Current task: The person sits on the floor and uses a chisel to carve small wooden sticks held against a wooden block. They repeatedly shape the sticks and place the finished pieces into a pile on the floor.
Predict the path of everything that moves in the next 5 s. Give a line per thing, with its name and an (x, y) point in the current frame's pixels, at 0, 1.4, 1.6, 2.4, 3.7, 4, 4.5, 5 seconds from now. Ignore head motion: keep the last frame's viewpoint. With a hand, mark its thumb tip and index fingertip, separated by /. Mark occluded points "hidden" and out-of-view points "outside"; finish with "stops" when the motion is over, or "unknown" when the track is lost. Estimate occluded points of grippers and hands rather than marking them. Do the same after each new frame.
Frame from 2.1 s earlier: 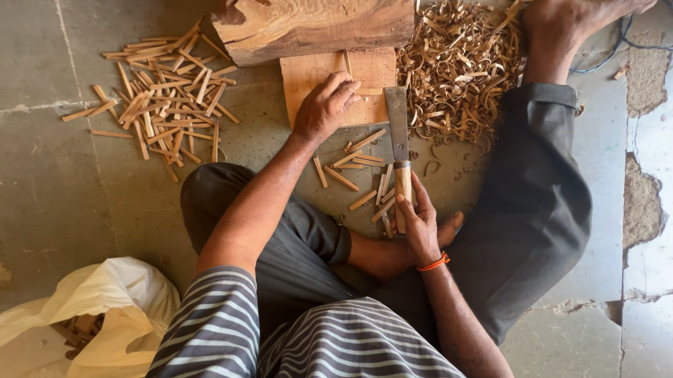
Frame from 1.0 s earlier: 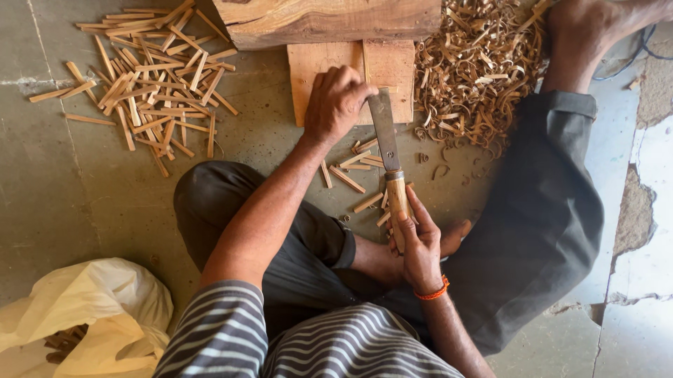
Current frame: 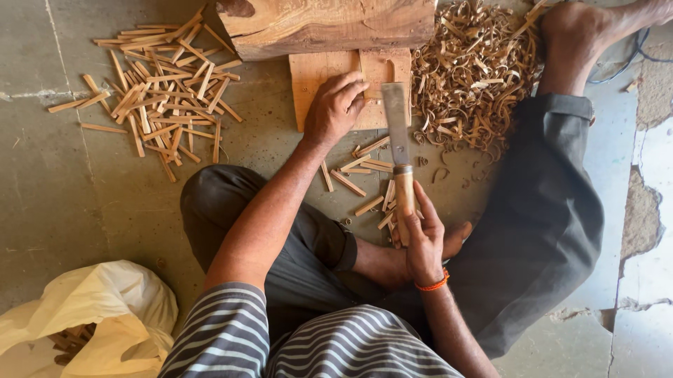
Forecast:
wooden-handled chisel: (403, 169) (402, 159) (396, 159) (419, 154) (423, 169) (433, 171) (421, 169) (396, 170)
small pale wooden stick: (361, 67) (355, 68) (358, 68) (373, 68) hidden (379, 81) (371, 70) (370, 73)
left hand: (365, 101)/(364, 83) (363, 100)/(367, 85) (362, 101)/(366, 74) (361, 80)/(354, 70) (408, 91)/(403, 84) (386, 112)/(393, 113) (367, 104)/(376, 100) (373, 107)/(368, 100)
right hand: (407, 208)/(415, 180) (403, 196)/(412, 170) (401, 198)/(408, 172) (416, 197)/(426, 170) (423, 206)/(431, 184) (429, 209)/(439, 188) (416, 207)/(429, 184) (400, 207)/(408, 181)

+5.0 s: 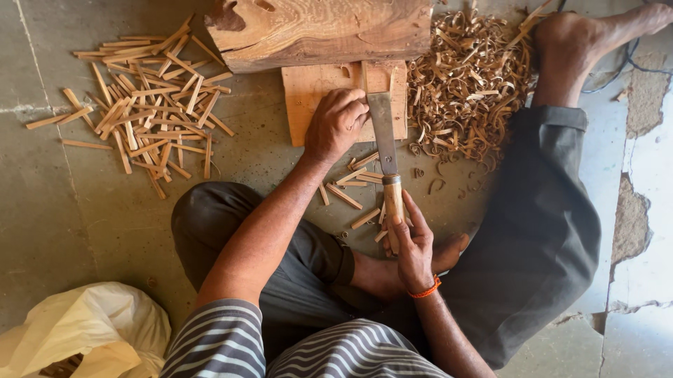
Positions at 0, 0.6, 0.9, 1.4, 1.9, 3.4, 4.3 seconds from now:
wooden-handled chisel: (391, 178) (381, 158) (382, 154) (383, 144) (403, 169) (418, 180) (401, 188)
small pale wooden stick: (365, 79) hidden hidden hidden (373, 111) (350, 81) (174, 120)
left hand: (368, 114)/(363, 107) (363, 110)/(369, 101) (360, 112)/(370, 99) (367, 115)/(368, 102) (364, 107)/(369, 99) (342, 91)/(342, 82) (334, 173)/(328, 163)
right hand: (396, 217)/(403, 190) (383, 195)/(394, 165) (383, 192)/(394, 165) (394, 185)/(396, 162) (404, 207)/(413, 182) (417, 219)/(423, 194) (417, 219)/(411, 202)

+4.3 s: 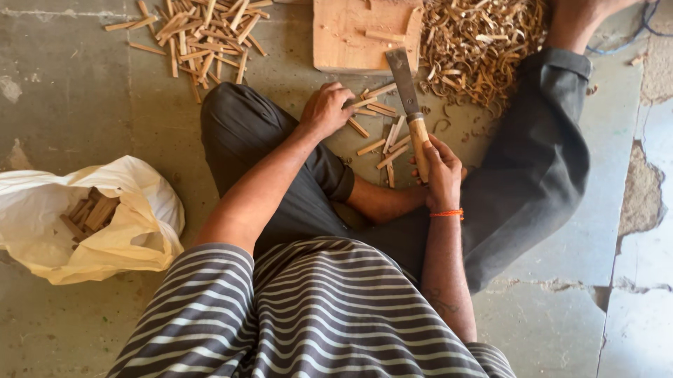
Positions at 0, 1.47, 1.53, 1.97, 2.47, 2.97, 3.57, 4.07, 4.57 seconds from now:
wooden-handled chisel: (414, 117) (432, 152) (439, 159) (432, 166) (423, 146) (447, 136) (430, 129) (428, 105) (452, 126)
small wooden stick: (361, 103) (383, 95) (385, 101) (365, 122) (386, 81) (409, 34) (409, 32) (398, 31) (387, 30)
left hand: (356, 112)/(352, 102) (366, 112)/(367, 104) (367, 117)/(367, 106) (360, 129)/(356, 106) (385, 71)/(386, 51) (406, 65)/(407, 54) (405, 62)/(412, 45) (394, 60)/(401, 50) (392, 61)/(395, 48)
right hand: (428, 145)/(425, 135) (445, 189)/(442, 184) (448, 189)/(445, 182) (443, 190)/(437, 183) (427, 178)/(427, 173) (448, 167)/(452, 155) (434, 164)/(442, 146) (436, 134)/(445, 117) (449, 162)/(465, 143)

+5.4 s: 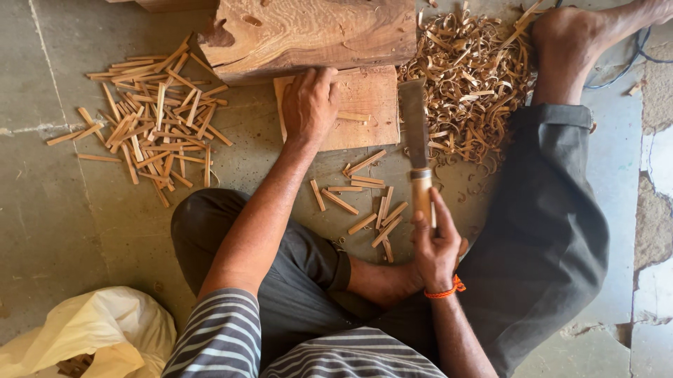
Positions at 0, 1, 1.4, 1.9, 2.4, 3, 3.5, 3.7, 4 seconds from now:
wooden-handled chisel: (421, 173) (405, 179) (407, 178) (407, 179) (405, 178) (405, 177) (407, 179) (407, 177) (422, 178)
small wooden stick: hidden (334, 87) (347, 86) (354, 86) (352, 85) (355, 85) (357, 87) (355, 82) (351, 86)
left hand: (334, 84)/(331, 75) (348, 107)/(342, 97) (359, 118)/(357, 100) (362, 112)/(358, 97) (365, 118)/(360, 98) (363, 113)/(359, 99) (364, 108)/(361, 94) (364, 107)/(362, 95) (362, 112)/(360, 97)
right hand: (418, 215)/(435, 191) (407, 216)/(419, 191) (408, 215)/(419, 190) (408, 215)/(419, 190) (407, 215)/(418, 190) (408, 215)/(418, 190) (408, 215)/(419, 190) (410, 216)/(421, 191) (421, 219)/(433, 195)

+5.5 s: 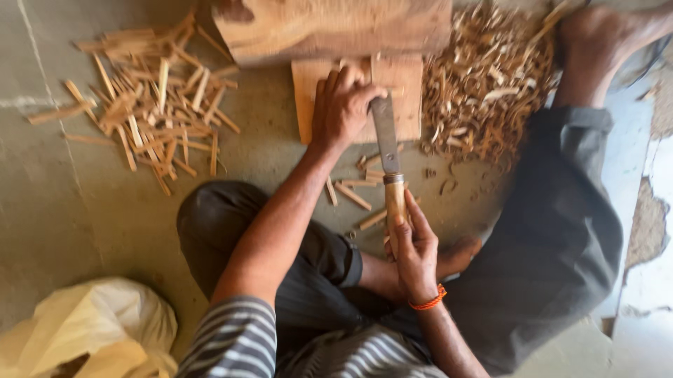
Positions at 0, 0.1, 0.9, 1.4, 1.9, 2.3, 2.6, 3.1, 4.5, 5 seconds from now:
wooden-handled chisel: (393, 178) (392, 174) (394, 143) (409, 172) (394, 158) (425, 160) (408, 175) (393, 155) (397, 176) (415, 166)
small wooden stick: (373, 71) (372, 59) (369, 59) (368, 59) (371, 57) (369, 58) (368, 59) hidden (367, 65) (318, 65)
left hand: (369, 92)/(377, 93) (369, 93)/(377, 95) (371, 91)/(377, 74) (378, 95)/(377, 79) (372, 89)/(380, 86) (374, 95)/(378, 78) (378, 96)/(375, 81) (368, 90)/(378, 87) (367, 91)/(371, 91) (369, 87)/(364, 81)
right hand: (396, 212)/(404, 185) (397, 218)/(405, 191) (403, 188)/(406, 163) (410, 217)/(422, 188) (393, 196)/(406, 167) (419, 203)/(427, 173) (412, 219)/(421, 189) (395, 193)/(406, 165) (402, 214)/(411, 186) (408, 210)/(417, 182)

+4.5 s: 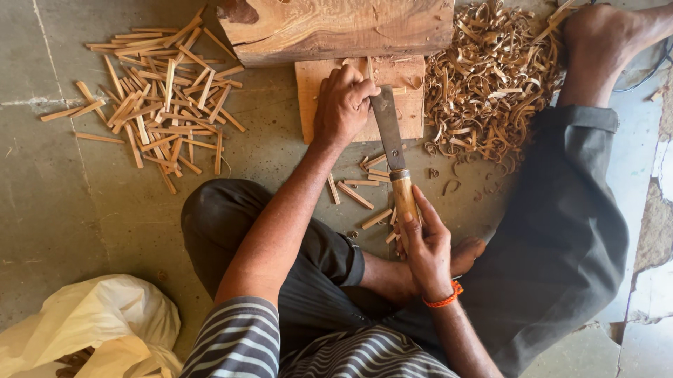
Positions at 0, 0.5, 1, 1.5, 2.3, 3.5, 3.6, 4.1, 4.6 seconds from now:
wooden-handled chisel: (400, 174) (417, 164) (419, 189) (427, 197) (420, 186) (421, 183) (422, 182) (420, 181) (433, 181)
small wooden stick: (370, 70) (325, 73) (277, 76) (227, 79) stops
small wooden stick: (375, 161) (375, 161) (375, 161) hidden hidden (370, 74) (377, 71) (376, 74) (368, 74)
left hand: (368, 92)/(372, 92) (370, 88)/(365, 82) (312, 85)/(302, 76) (487, 113)/(488, 113) (380, 145)/(375, 145) (379, 113)/(388, 91) (384, 113)/(393, 91) (386, 111)/(396, 96) (374, 104)/(390, 92)
right hand: (405, 211)/(413, 184) (411, 208)/(419, 180) (423, 229)/(429, 202) (430, 231)/(435, 206) (436, 215)/(429, 199) (436, 215)/(428, 198) (436, 216)/(428, 198) (426, 216)/(428, 198) (430, 216)/(445, 195)

